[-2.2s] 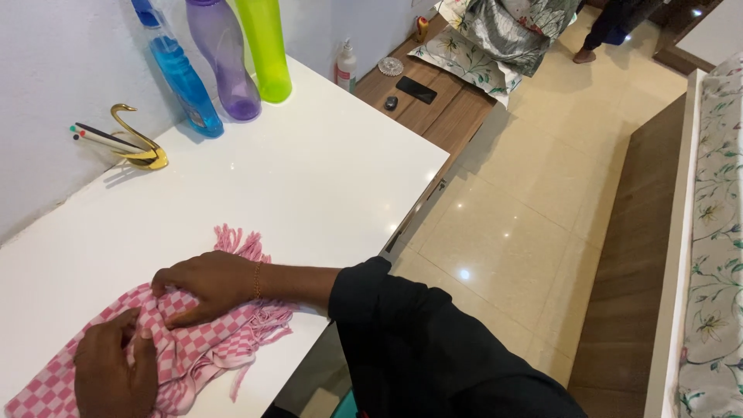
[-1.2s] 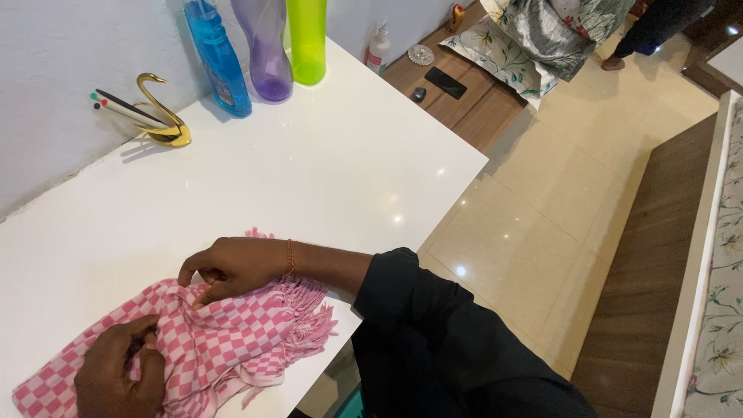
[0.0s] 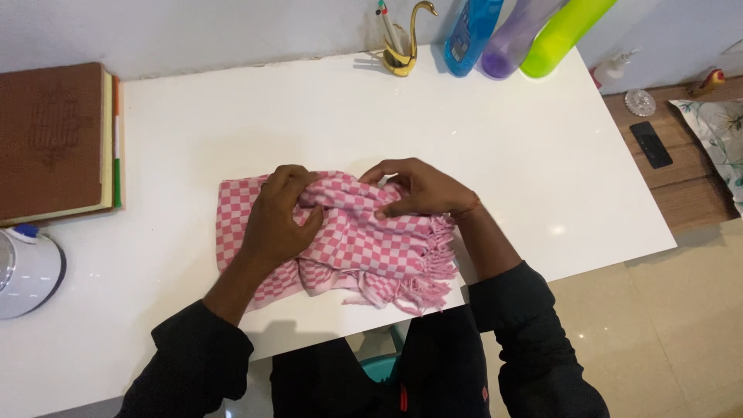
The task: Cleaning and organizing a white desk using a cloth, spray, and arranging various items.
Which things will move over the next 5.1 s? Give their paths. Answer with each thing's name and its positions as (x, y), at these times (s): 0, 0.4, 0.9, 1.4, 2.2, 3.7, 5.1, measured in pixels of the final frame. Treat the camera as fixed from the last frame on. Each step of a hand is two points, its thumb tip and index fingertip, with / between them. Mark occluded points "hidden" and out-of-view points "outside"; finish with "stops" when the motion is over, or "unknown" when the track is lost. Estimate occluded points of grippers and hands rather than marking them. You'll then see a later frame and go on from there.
pink checkered cloth: (334, 238) (339, 216) (335, 231) (345, 273) (327, 259) (316, 256) (168, 311)
left hand: (318, 213)/(317, 180) (307, 198)/(304, 161) (312, 278)/(309, 191) (279, 279)/(291, 233) (348, 241)/(334, 198) (334, 237)/(319, 204) (134, 191)/(77, 164)
right hand: (378, 218)/(360, 185) (396, 182)/(404, 156) (408, 252)/(389, 194) (453, 218)/(440, 208) (363, 255)/(356, 201) (357, 242)/(360, 204) (236, 244)/(232, 235)

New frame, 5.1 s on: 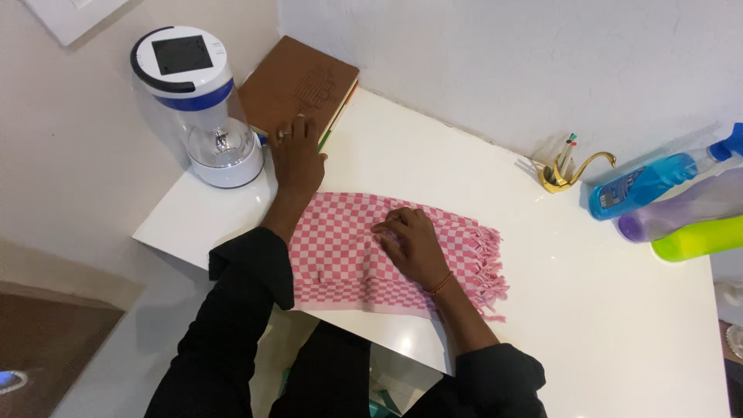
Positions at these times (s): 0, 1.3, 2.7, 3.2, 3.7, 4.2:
pink checkered cloth: (377, 255) (376, 287) (435, 321) stops
brown leather diary: (298, 93) (364, 119) (375, 171) (364, 207) (379, 205) (370, 201)
left hand: (325, 156)/(313, 120) (395, 185)/(401, 152) (362, 148)/(359, 118) (285, 181)/(283, 162) (354, 230)/(355, 215) (412, 264)/(398, 216)
right hand: (376, 237)/(376, 229) (381, 252)/(385, 247) (383, 250)/(387, 246) (415, 227)/(420, 205) (406, 233)/(411, 214) (421, 227)/(421, 216)

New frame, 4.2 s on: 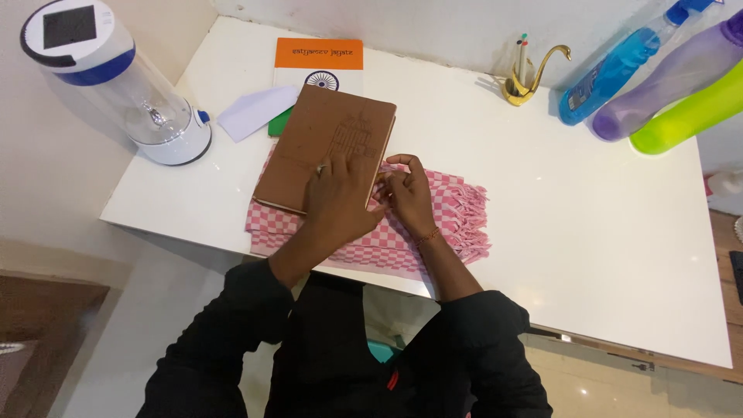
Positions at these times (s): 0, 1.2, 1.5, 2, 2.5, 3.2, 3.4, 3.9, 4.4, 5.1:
pink checkered cloth: (377, 242) (377, 242) (377, 242) (377, 242) (377, 242) (377, 242) (377, 242) (377, 242) (369, 227) (451, 264)
brown leather diary: (327, 151) (327, 158) (327, 158) (329, 157) (327, 155) (321, 134) (307, 97) (332, 108) (312, 111) (329, 144)
left hand: (382, 208)/(360, 163) (289, 130)/(285, 110) (289, 124)/(282, 109) (329, 154)/(321, 140) (365, 239)/(359, 177) (325, 179)/(325, 139) (298, 140)/(273, 106) (318, 142)/(299, 116) (295, 125)/(274, 104) (267, 137)/(269, 123)
right hand: (388, 172)/(387, 161) (383, 175)/(386, 162) (383, 175)/(387, 162) (382, 178)/(387, 163) (384, 178)/(387, 161) (390, 177)/(388, 162) (389, 180)/(381, 170) (385, 181)/(382, 174) (356, 202)/(369, 181) (450, 247)/(456, 247)

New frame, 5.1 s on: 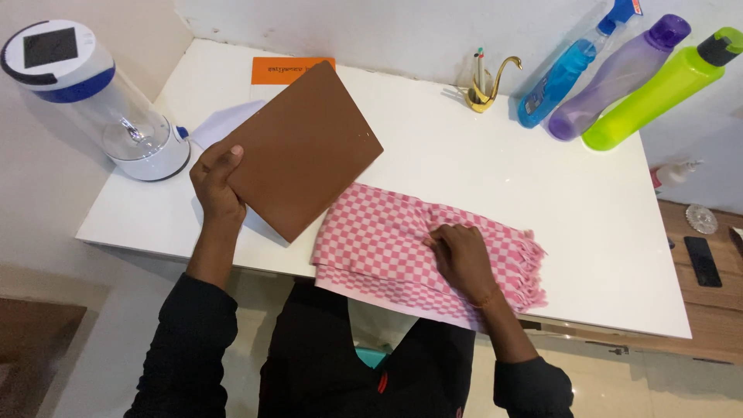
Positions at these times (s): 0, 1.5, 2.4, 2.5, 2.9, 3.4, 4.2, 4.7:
pink checkered cloth: (420, 255) (460, 267) (447, 261) (413, 262) (388, 288) (455, 334) (511, 330) (605, 291)
brown leather diary: (300, 153) (340, 196) (345, 199) (354, 199) (400, 226) (408, 272) (402, 264) (404, 264)
left hand: (237, 150)/(239, 137) (304, 229)/(303, 189) (312, 240)/(311, 208) (321, 247)/(319, 217) (357, 268)/(363, 229) (409, 350)/(428, 314) (400, 319)/(418, 302) (406, 326)/(419, 307)
right hand: (423, 243)/(430, 243) (436, 227)/(440, 220) (434, 219)/(431, 210) (436, 226)/(437, 218) (423, 254)/(451, 208) (592, 214)/(575, 212) (540, 353)/(562, 325) (607, 332)/(673, 318)

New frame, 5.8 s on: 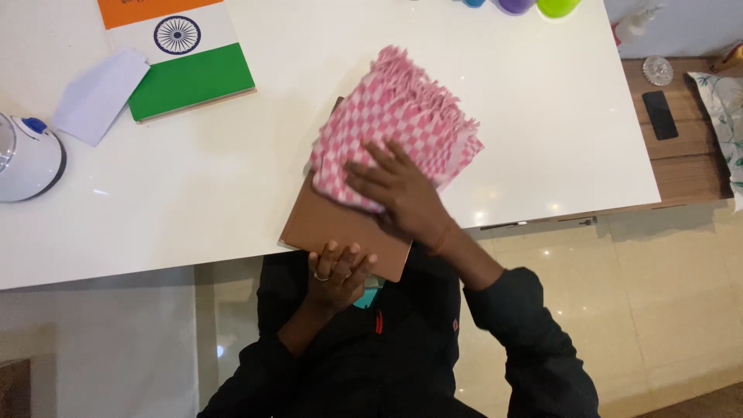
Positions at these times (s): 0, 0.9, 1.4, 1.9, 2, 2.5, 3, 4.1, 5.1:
pink checkered cloth: (392, 134) (403, 102) (491, 115) (479, 110) stops
brown leather diary: (348, 215) (354, 189) (358, 182) (341, 184) stops
folded white paper: (100, 95) (100, 95) (100, 95) (120, 64) (127, 64) (193, 117) (301, 107) (324, 87) (282, 82)
left hand: (356, 263)/(371, 251) (369, 248)/(375, 233) (357, 260)/(364, 208) (145, 105)/(101, 43) (139, 104)/(103, 52) (223, 107)/(230, 99) (322, 94)/(309, 82) (316, 89)/(322, 89) (295, 91)/(287, 81)
right hand: (361, 199)/(341, 176) (401, 166)/(384, 146) (459, 157)/(452, 127) (461, 163)/(456, 127) (460, 164)/(454, 127) (450, 157)/(452, 125) (407, 112)/(414, 87) (367, 74)/(367, 75) (337, 109)/(326, 73)

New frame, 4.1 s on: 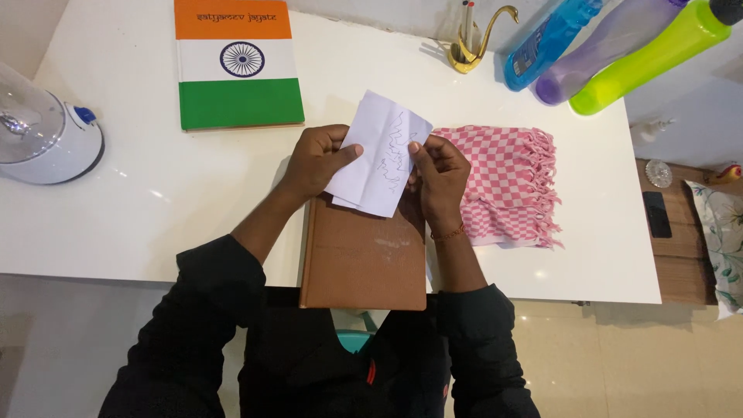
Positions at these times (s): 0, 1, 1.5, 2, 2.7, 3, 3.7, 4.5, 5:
brown leather diary: (365, 238) (365, 238) (365, 238) (365, 238) (365, 238) (365, 238) (365, 238) (369, 227) (459, 241)
folded white paper: (378, 154) (343, 144) (403, 127) (409, 132) (361, 224) (360, 225) (357, 226) (352, 220) (324, 215)
left hand: (361, 147)/(365, 147) (346, 149)/(337, 135) (351, 144)/(349, 146) (356, 151)/(356, 147) (382, 292)/(384, 249) (376, 260)/(376, 221) (395, 255)/(386, 189) (331, 219)/(292, 184) (299, 220)/(286, 171)
right hand: (412, 144)/(411, 144) (378, 171)/(376, 137) (446, 144)/(445, 129) (464, 144)/(457, 131) (485, 195)/(496, 181) (471, 202)/(501, 175) (458, 211)/(478, 193) (416, 281)/(388, 294) (517, 305)/(494, 290)

